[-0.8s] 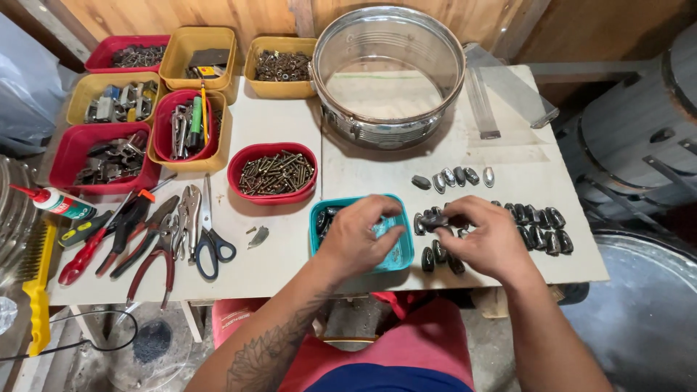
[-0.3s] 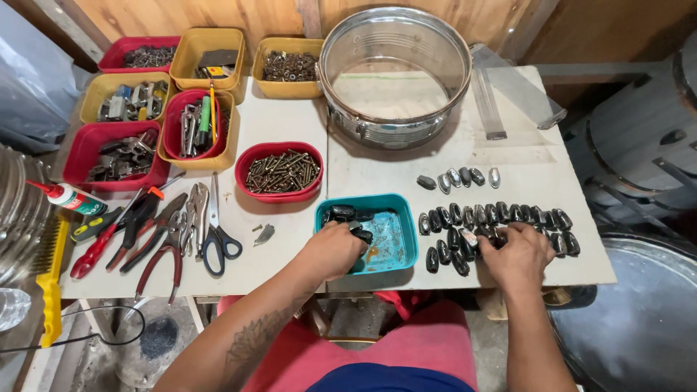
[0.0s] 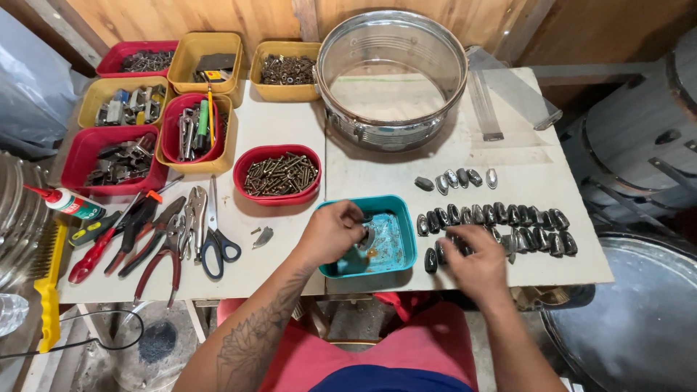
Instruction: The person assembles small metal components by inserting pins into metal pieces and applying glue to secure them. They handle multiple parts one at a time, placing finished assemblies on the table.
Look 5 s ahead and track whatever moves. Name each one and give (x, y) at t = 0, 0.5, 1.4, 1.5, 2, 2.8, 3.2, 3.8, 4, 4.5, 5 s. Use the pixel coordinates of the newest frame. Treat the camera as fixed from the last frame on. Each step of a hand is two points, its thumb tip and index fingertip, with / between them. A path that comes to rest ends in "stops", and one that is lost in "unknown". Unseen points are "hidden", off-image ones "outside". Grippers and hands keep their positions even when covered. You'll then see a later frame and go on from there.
shiny chrome drum lug: (365, 234) (380, 233) (504, 180) stops
dark metal drum lug: hidden hidden hidden hidden (383, 225) (480, 233) (472, 236) hidden hidden hidden hidden
chrome drum lug: hidden hidden hidden hidden hidden hidden hidden (378, 230) (380, 232) (488, 232) hidden
left hand: (362, 235)/(362, 222) (370, 235)/(377, 221) (367, 238)/(365, 236) (369, 242)/(367, 235) (373, 234)/(374, 228) (334, 244)/(340, 240) (368, 224)/(367, 220) (371, 223)/(376, 222) (370, 228)/(378, 224) (357, 245)/(362, 243) (403, 244)/(412, 236)
right hand: (441, 242)/(448, 233) (381, 245)/(387, 232) (508, 176)/(524, 168) (493, 176)/(504, 167) (396, 247)/(405, 222) (472, 238)/(488, 232) (458, 235)/(476, 225) (394, 258)/(401, 237) (376, 258)/(389, 232) (476, 233)/(492, 226) (404, 251)/(403, 228)

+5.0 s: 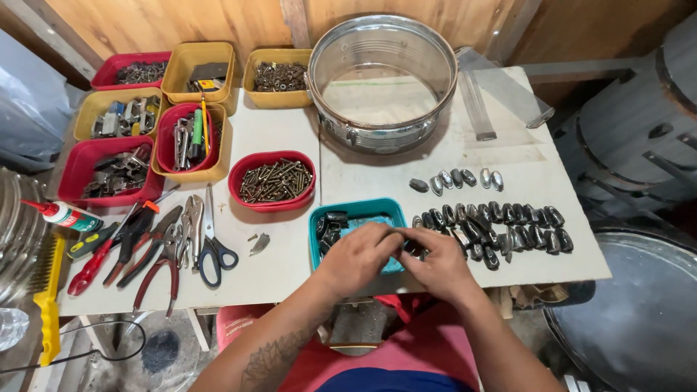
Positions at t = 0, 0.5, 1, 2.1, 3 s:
gray chrome drum lug: (411, 245) (515, 177) hidden (511, 181) (511, 181)
left hand: (395, 247)/(404, 238) (353, 241)/(352, 233) (330, 240)/(329, 239) (337, 245)/(340, 236) (372, 238)/(375, 240)
right hand: (397, 253)/(396, 231) (516, 180)/(524, 173) (488, 185)/(500, 177) (456, 233)/(469, 218) (380, 258)/(388, 231)

